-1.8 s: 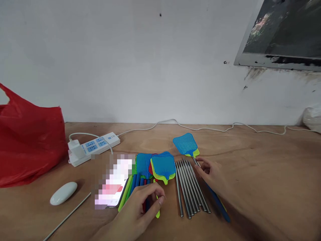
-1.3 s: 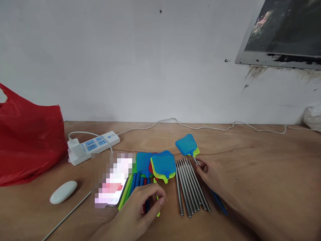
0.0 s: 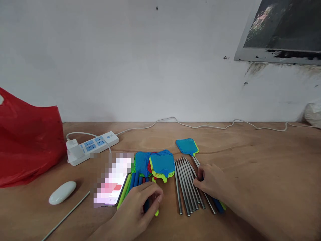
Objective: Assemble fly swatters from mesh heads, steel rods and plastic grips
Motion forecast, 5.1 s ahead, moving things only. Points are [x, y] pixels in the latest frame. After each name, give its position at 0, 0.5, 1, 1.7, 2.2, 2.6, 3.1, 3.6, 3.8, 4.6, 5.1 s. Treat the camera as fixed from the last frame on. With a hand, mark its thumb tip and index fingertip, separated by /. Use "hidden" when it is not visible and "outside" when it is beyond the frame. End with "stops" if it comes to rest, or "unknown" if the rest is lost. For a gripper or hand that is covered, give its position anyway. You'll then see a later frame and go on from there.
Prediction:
steel rod: [203, 187] [204, 175] [190, 173] [190, 172] [191, 173] [191, 171] [190, 172] [190, 180] [190, 174] [198, 169] [199, 169]
lime green plastic grip: [155, 198] [155, 198] [155, 199] [159, 205] [161, 200] [161, 197] [160, 194] [162, 195] [169, 196] [192, 196] [198, 198]
left hand: [161, 196]/[161, 206] [153, 183]/[154, 190] [155, 192]/[159, 196] [158, 206]/[164, 209] [161, 202]/[165, 203] [161, 199]/[163, 202] [160, 194]/[162, 197] [163, 196]/[162, 200] [163, 194]/[162, 191] [160, 193]/[165, 181] [159, 194]/[164, 181]
right hand: [198, 179]/[201, 183] [199, 163]/[200, 167] [192, 161]/[189, 168] [191, 161]/[189, 167] [194, 161]/[192, 168] [195, 160]/[192, 166] [191, 168]/[186, 171] [186, 183]/[178, 183] [189, 171]/[183, 175] [197, 158]/[194, 167] [196, 157]/[194, 168]

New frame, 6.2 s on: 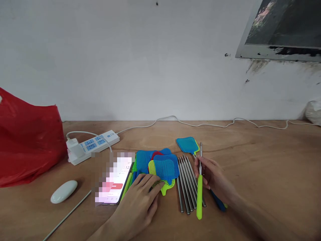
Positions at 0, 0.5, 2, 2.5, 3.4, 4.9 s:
steel rod: [200, 168] [202, 162] [199, 158] [205, 167] [196, 169] [189, 180]
lime green plastic grip: [200, 196] [189, 178] [180, 164] [218, 202] [220, 158] [205, 161]
lime green mesh head: [161, 178] [161, 178] [160, 191] [153, 189] [158, 208] [157, 219]
left hand: [155, 194]/[168, 186] [158, 194]/[168, 186] [151, 204]/[166, 199] [151, 182]/[157, 176] [161, 184]/[164, 186] [169, 200]/[162, 207]
right hand: [197, 156]/[195, 166] [203, 154]/[199, 162] [202, 154]/[194, 158] [201, 153]/[195, 164] [203, 154]/[197, 167] [191, 167]/[189, 176]

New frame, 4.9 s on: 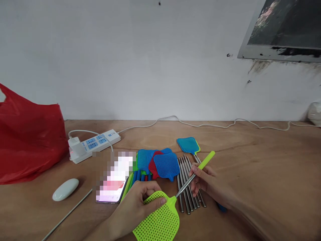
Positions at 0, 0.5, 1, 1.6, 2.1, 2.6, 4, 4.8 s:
steel rod: [190, 180] [190, 181] [192, 180] [201, 162] [201, 168] [201, 168] stops
lime green plastic grip: [206, 161] [205, 162] [210, 162] [209, 191] [216, 197] hidden [217, 202] [217, 202]
lime green mesh head: [157, 218] [157, 218] [159, 218] [194, 121] [184, 138] [186, 145] stops
steel rod: [198, 185] [198, 185] [198, 185] [198, 185] [198, 185] [198, 185] [200, 183] [201, 176]
blue mesh head: [167, 165] [167, 165] [167, 165] [167, 165] [167, 165] [167, 165] [166, 165] [169, 179]
left hand: [170, 199]/[163, 207] [170, 198]/[163, 208] [165, 189]/[160, 199] [148, 172]/[154, 166] [158, 182]/[161, 187] [156, 184]/[159, 187] [159, 192]/[167, 175] [159, 189]/[170, 184]
right hand: [192, 167]/[190, 176] [191, 168]/[189, 179] [193, 166]/[190, 178] [205, 166]/[196, 168] [196, 167]/[190, 165] [198, 170]/[194, 168] [197, 176]/[200, 179] [190, 169]/[193, 178]

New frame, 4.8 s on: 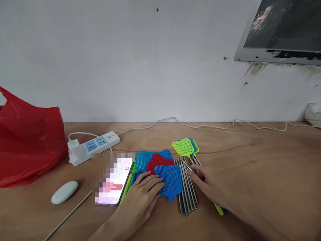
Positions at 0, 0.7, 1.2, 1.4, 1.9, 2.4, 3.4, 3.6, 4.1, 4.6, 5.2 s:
steel rod: [199, 177] [202, 198] [203, 197] [203, 198] [204, 204] [202, 198] [200, 200] [203, 201] [203, 202] [204, 191] [201, 184]
blue mesh head: [168, 181] [159, 180] [157, 178] [155, 179] [154, 179] [154, 175] [151, 175] [152, 176] [152, 176] [161, 156] [176, 142]
left hand: [158, 190]/[169, 186] [152, 187]/[164, 185] [149, 187]/[164, 182] [147, 189]/[163, 186] [151, 197]/[166, 192] [158, 190]/[164, 174] [149, 169]/[148, 160] [153, 172]/[150, 178] [153, 173]/[153, 173] [138, 161]/[147, 159] [155, 191]/[147, 201]
right hand: [188, 171]/[192, 179] [187, 193]/[197, 205] [187, 195]/[195, 211] [186, 192]/[191, 213] [183, 194]/[186, 218] [183, 191]/[185, 208] [183, 193]/[180, 208] [183, 195]/[180, 209] [182, 192]/[181, 211] [186, 176]/[188, 192] [190, 166]/[188, 173]

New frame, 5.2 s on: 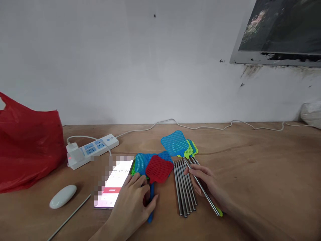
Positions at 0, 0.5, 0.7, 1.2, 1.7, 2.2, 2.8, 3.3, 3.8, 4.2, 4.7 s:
steel rod: [200, 185] [195, 190] [187, 184] [183, 175] [182, 179] [182, 181] [199, 176] [194, 173] stops
blue mesh head: [175, 144] [179, 144] [193, 145] [207, 143] [207, 150] [208, 151] [181, 141] [174, 150] [178, 150] stops
blue plastic grip: [151, 202] [161, 205] [161, 206] [160, 203] [161, 200] [163, 200] [217, 207] [212, 202] [212, 208] stops
left hand: [155, 194]/[146, 204] [159, 208]/[155, 211] [159, 208]/[158, 211] [161, 204]/[161, 206] [165, 200]/[162, 203] [168, 200]/[165, 204] [162, 197]/[163, 204] [162, 197]/[163, 207] [162, 198]/[162, 207] [153, 185]/[157, 187] [150, 184]/[154, 182]
right hand: [188, 167]/[187, 174] [187, 168]/[185, 176] [190, 166]/[185, 169] [193, 164]/[187, 164] [184, 177]/[179, 178] [183, 178]/[179, 182] [191, 162]/[193, 170] [193, 173]/[188, 167] [194, 173]/[188, 169] [191, 177]/[193, 180] [194, 183]/[197, 186]

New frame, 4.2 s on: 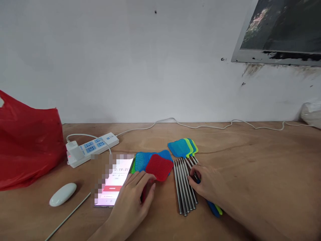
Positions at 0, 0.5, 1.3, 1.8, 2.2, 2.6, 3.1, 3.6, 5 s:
steel rod: [191, 182] [194, 184] [194, 168] [193, 170] [194, 170] [192, 173] [193, 175] [192, 177] [189, 182]
red mesh head: [159, 167] [157, 168] [160, 182] [161, 181] [154, 174] [151, 170] [150, 170] [150, 171] [150, 175]
left hand: [153, 183]/[157, 185] [150, 183]/[154, 180] [158, 191]/[157, 169] [158, 193]/[155, 166] [148, 169]/[147, 174] [144, 166]/[143, 164] [145, 166]/[145, 166] [146, 168]/[147, 166] [150, 174]/[150, 175]
right hand: [191, 176]/[193, 179] [194, 182]/[196, 185] [191, 170]/[192, 177] [190, 173]/[191, 179] [190, 167]/[186, 175] [187, 174]/[183, 173] [187, 175]/[185, 178] [185, 177]/[183, 180] [186, 181]/[179, 178]

